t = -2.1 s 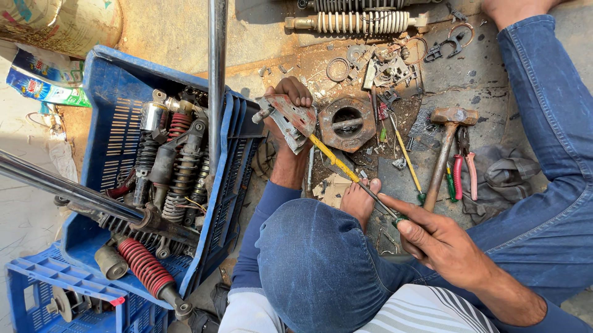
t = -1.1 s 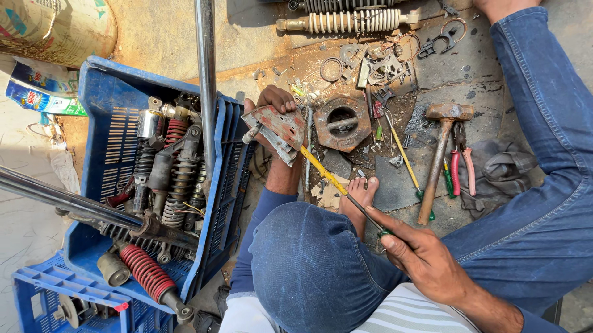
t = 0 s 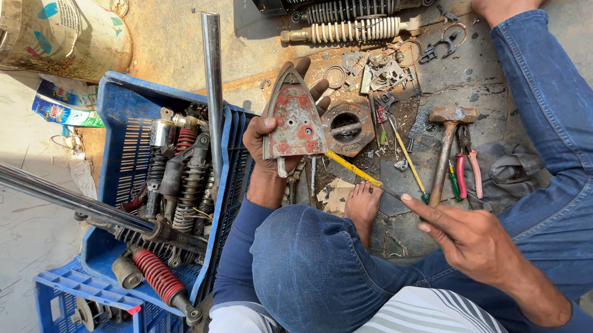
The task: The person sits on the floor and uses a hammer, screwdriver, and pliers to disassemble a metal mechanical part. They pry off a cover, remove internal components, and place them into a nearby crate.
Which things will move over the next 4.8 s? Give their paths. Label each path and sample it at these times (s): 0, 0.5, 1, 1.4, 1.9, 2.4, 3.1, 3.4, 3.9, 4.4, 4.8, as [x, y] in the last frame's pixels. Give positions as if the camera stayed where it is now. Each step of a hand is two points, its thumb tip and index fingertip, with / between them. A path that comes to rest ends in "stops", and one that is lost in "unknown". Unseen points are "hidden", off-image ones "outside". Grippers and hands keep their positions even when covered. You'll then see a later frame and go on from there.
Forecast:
triangular metal iron plate with red-stained cover: [293, 120] [308, 126] [318, 129] [324, 129] [326, 134] [321, 130] [325, 135] [330, 136] [332, 144] [342, 159] [327, 147]
long screwdriver with green handle and yellow-sleeved shaft: [383, 188] [387, 186] [396, 186] [408, 188] [402, 187] [400, 187] [402, 167] [404, 164] [405, 185] [419, 197] [393, 199]
left hand: [270, 121]/[290, 62] [290, 116]/[321, 99] [301, 114]/[330, 91] [321, 119]/[326, 108] [302, 112]/[336, 90] [296, 112]/[325, 84] [303, 120]/[328, 88] [315, 118]/[342, 98] [325, 127]/[347, 115] [340, 151]/[336, 144] [293, 129]/[335, 114]
right hand: [420, 231]/[404, 195] [422, 223]/[407, 192] [436, 221]/[421, 193] [450, 232]/[433, 194] [439, 218]/[426, 188] [433, 220]/[424, 192] [420, 176]/[431, 174] [424, 171]/[435, 167] [420, 197]/[432, 198] [427, 211]/[443, 213] [395, 205]/[408, 214]

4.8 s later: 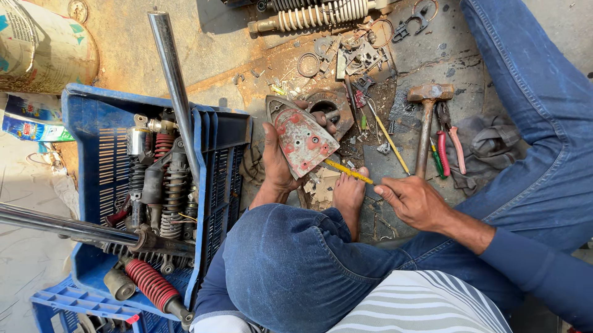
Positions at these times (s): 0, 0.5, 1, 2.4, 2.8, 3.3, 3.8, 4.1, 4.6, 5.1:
triangular metal iron plate with red-stained cover: [300, 139] [307, 139] [310, 142] [306, 153] [312, 155] [315, 164] [315, 165] [315, 163] [318, 160] [321, 169]
long screwdriver with green handle and yellow-sleeved shaft: [373, 183] [363, 183] [371, 181] [383, 164] [377, 163] [384, 171] [379, 178] [384, 171] [375, 183] [386, 176]
left hand: [263, 124]/[305, 104] [287, 122]/[306, 106] [293, 130]/[304, 114] [272, 126]/[308, 123] [286, 130]/[313, 126] [296, 148]/[312, 137] [296, 156]/[309, 137] [284, 146]/[320, 137] [302, 142]/[319, 134] [312, 154]/[319, 141]
right hand: [376, 190]/[390, 197] [364, 193]/[376, 201] [375, 192]/[391, 195] [386, 174]/[403, 174] [376, 170]/[386, 169] [386, 179]/[405, 178] [383, 190]/[403, 189] [385, 178]/[401, 177] [377, 190]/[393, 192] [388, 186]/[410, 184]

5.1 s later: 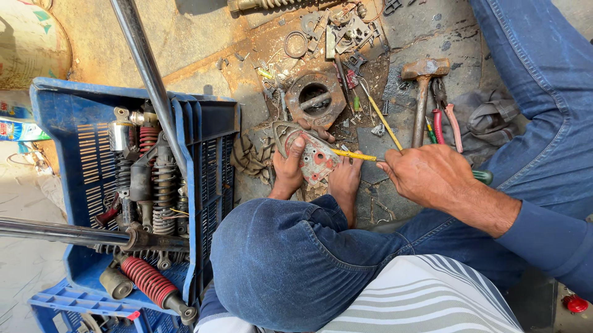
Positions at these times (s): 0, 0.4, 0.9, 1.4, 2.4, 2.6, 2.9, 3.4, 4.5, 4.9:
triangular metal iron plate with red-stained cover: [311, 155] [311, 152] [308, 128] [308, 110] [299, 81] [308, 82] [307, 82] [309, 81] [320, 99] [320, 90]
long screwdriver with green handle and yellow-sleeved shaft: [378, 160] [375, 159] [366, 161] [356, 133] [333, 88] [332, 82] [328, 81] [309, 96] stops
left hand: [301, 141]/[308, 126] [296, 136]/[310, 122] [301, 133]/[304, 112] [309, 131]/[285, 108] [301, 64]/[285, 64] [301, 63]/[286, 68] [291, 56]/[286, 59] [307, 51]/[303, 50] [312, 75]/[325, 64] [315, 77]/[319, 55]
right hand: [380, 170]/[402, 166] [377, 167]/[397, 169] [383, 177]/[367, 144] [377, 164]/[369, 140] [347, 89]/[352, 80] [343, 85]/[351, 77] [347, 85]/[342, 72] [321, 94]/[318, 78] [298, 85]/[305, 65] [305, 95]/[317, 80]

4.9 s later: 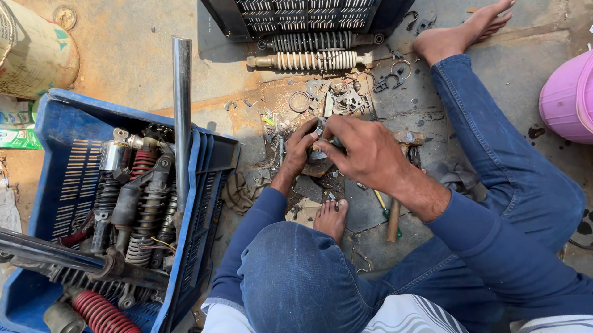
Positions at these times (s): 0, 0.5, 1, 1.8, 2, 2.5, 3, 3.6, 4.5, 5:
triangular metal iron plate with red-stained cover: [318, 143] hidden hidden [335, 132] [333, 130] [328, 125] [323, 120] [317, 129] [316, 137] [318, 127]
long screwdriver with green handle and yellow-sleeved shaft: [320, 146] [321, 128] [321, 131] [314, 163] [310, 132] [307, 130] [336, 152] [340, 156] [336, 129] [330, 123]
left hand: [316, 131]/[319, 115] [324, 121]/[325, 116] [335, 128]/[335, 108] [347, 135]/[340, 129] [326, 118]/[328, 110] [331, 118]/[328, 108] [338, 115]/[332, 111] [330, 112]/[322, 111] [334, 116]/[322, 115] [330, 107]/[318, 105]
right hand: [320, 145]/[331, 135] [306, 129]/[319, 117] [306, 137]/[314, 121] [289, 167]/[309, 171] [281, 135]/[303, 140] [279, 135]/[297, 136] [317, 149]/[330, 161] [340, 184]/[347, 190] [343, 102]/[347, 129] [336, 104]/[342, 130]

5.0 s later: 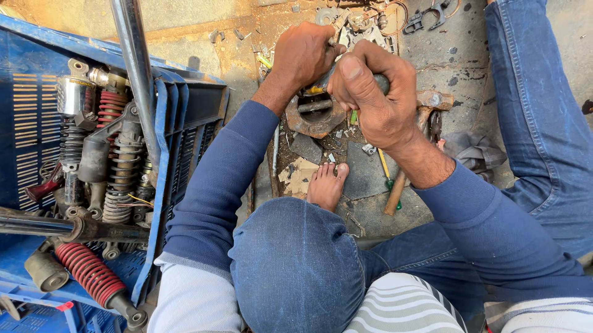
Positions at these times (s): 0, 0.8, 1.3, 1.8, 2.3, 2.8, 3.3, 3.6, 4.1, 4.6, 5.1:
triangular metal iron plate with red-stained cover: [324, 74] [318, 68] [314, 64] [306, 58] [302, 66] [299, 76] [298, 73] [303, 70] [290, 77] [288, 79] [294, 78]
long screwdriver with green handle and yellow-sleeved shaft: [338, 88] [335, 94] [339, 127] [342, 98] [342, 135] [335, 145] [325, 144] [319, 147] [348, 161] [337, 155] [326, 147]
left hand: [343, 48]/[327, 43] [344, 37]/[321, 30] [331, 26]/[310, 23] [329, 31]/[318, 17] [296, 35]/[289, 31] [294, 44]/[295, 44] [284, 34]/[287, 38] [289, 37]/[290, 42] [283, 38]/[288, 44] [282, 44]/[286, 49] [286, 44]/[289, 46]
right hand: [350, 61]/[353, 97] [306, 83]/[326, 101] [353, 162]/[360, 170] [309, 88]/[326, 104] [360, 169]/[361, 142] [347, 163]/[339, 145] [328, 174]/[329, 144] [316, 180]/[325, 149] [359, 198]/[354, 163] [347, 193]/[341, 160] [328, 184]/[328, 151]

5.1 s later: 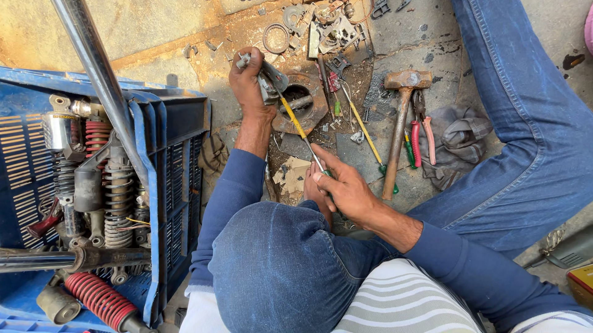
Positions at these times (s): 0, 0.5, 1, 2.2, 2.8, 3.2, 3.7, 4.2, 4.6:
triangular metal iron plate with red-stained cover: [269, 80] [273, 78] [267, 78] [264, 110] [237, 76] outside [448, 20] [460, 22] [471, 70]
long screwdriver with green handle and yellow-sleeved shaft: [308, 142] [307, 148] [313, 140] [413, 113] [401, 158] stops
pliers with red and pink handles: [422, 128] [422, 128] [422, 128] [422, 128] [427, 125] [488, 211] outside outside hidden
left hand: [255, 48]/[259, 49] [258, 48]/[260, 48] [253, 41]/[255, 44] [227, 81]/[252, 87] [180, 45]/[241, 28] outside outside [526, 73]/outside [488, 80]/outside
right hand: [317, 178]/[313, 146] [309, 180]/[309, 147] [314, 168]/[309, 136] [382, 134]/[398, 126] [411, 114]/[417, 120] [395, 154]/[384, 129] [398, 205]/[370, 163] [390, 209]/[360, 193] [396, 235]/[374, 229]

